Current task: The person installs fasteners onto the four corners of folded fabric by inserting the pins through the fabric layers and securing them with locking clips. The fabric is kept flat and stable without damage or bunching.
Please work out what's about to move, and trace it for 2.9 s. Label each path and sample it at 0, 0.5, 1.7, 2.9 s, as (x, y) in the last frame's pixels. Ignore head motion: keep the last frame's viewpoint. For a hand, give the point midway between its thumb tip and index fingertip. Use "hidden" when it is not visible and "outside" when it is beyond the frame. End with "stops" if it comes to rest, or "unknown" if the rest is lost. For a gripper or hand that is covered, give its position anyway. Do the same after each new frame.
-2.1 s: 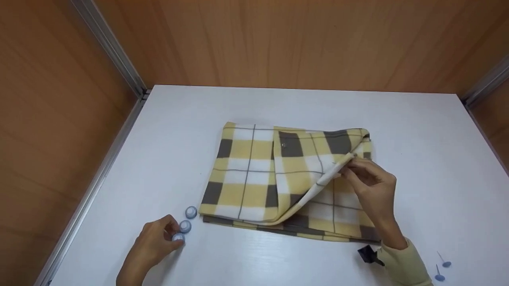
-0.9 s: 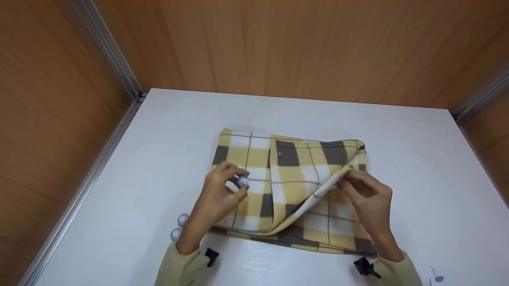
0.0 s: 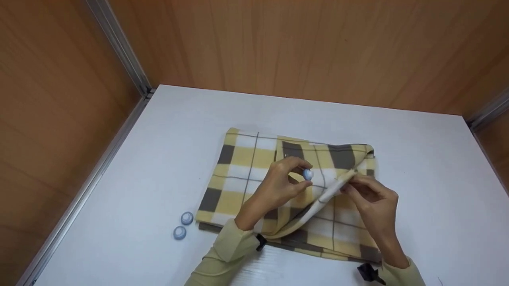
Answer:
round blue locking clip: (307, 174) (324, 177) (331, 175) (337, 173)
left hand: (308, 178) (324, 178) (330, 178) (336, 189)

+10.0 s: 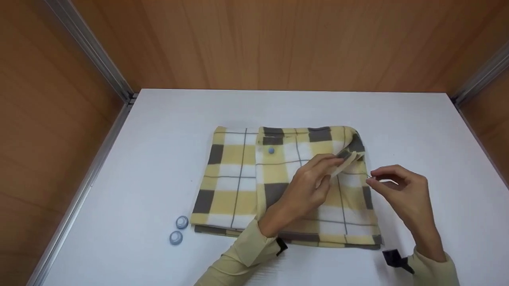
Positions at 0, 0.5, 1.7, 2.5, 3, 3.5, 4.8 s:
blue-headed pin: (371, 177) (352, 171) hidden (342, 185) (344, 180) hidden hidden
left hand: (333, 168) (335, 171) (335, 176) (332, 177) (332, 175) (334, 175) (299, 191)
right hand: (366, 178) (349, 173) (343, 172) (339, 178) (340, 174) (351, 169) (342, 172)

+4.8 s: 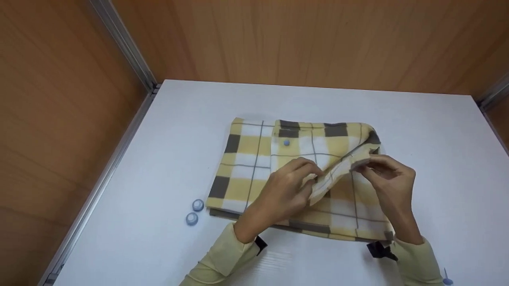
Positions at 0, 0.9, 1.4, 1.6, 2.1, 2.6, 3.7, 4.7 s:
round blue locking clip: (192, 218) hidden hidden hidden (190, 217) (188, 219) (233, 184) (296, 156)
left hand: (313, 179) (220, 178) (200, 194) (192, 201) (189, 212) (189, 220) (232, 184) (296, 157)

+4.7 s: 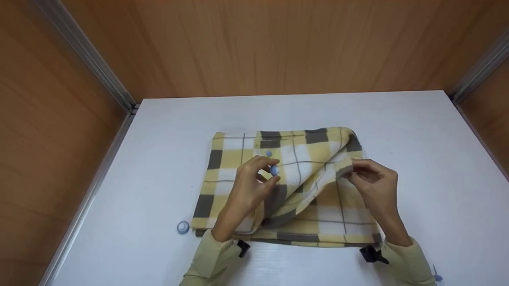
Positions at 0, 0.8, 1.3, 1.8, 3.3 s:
round blue locking clip: (274, 170) (313, 164) (324, 164) (325, 163) (332, 161)
left hand: (276, 170) (314, 165) (325, 165) (325, 163) (334, 175)

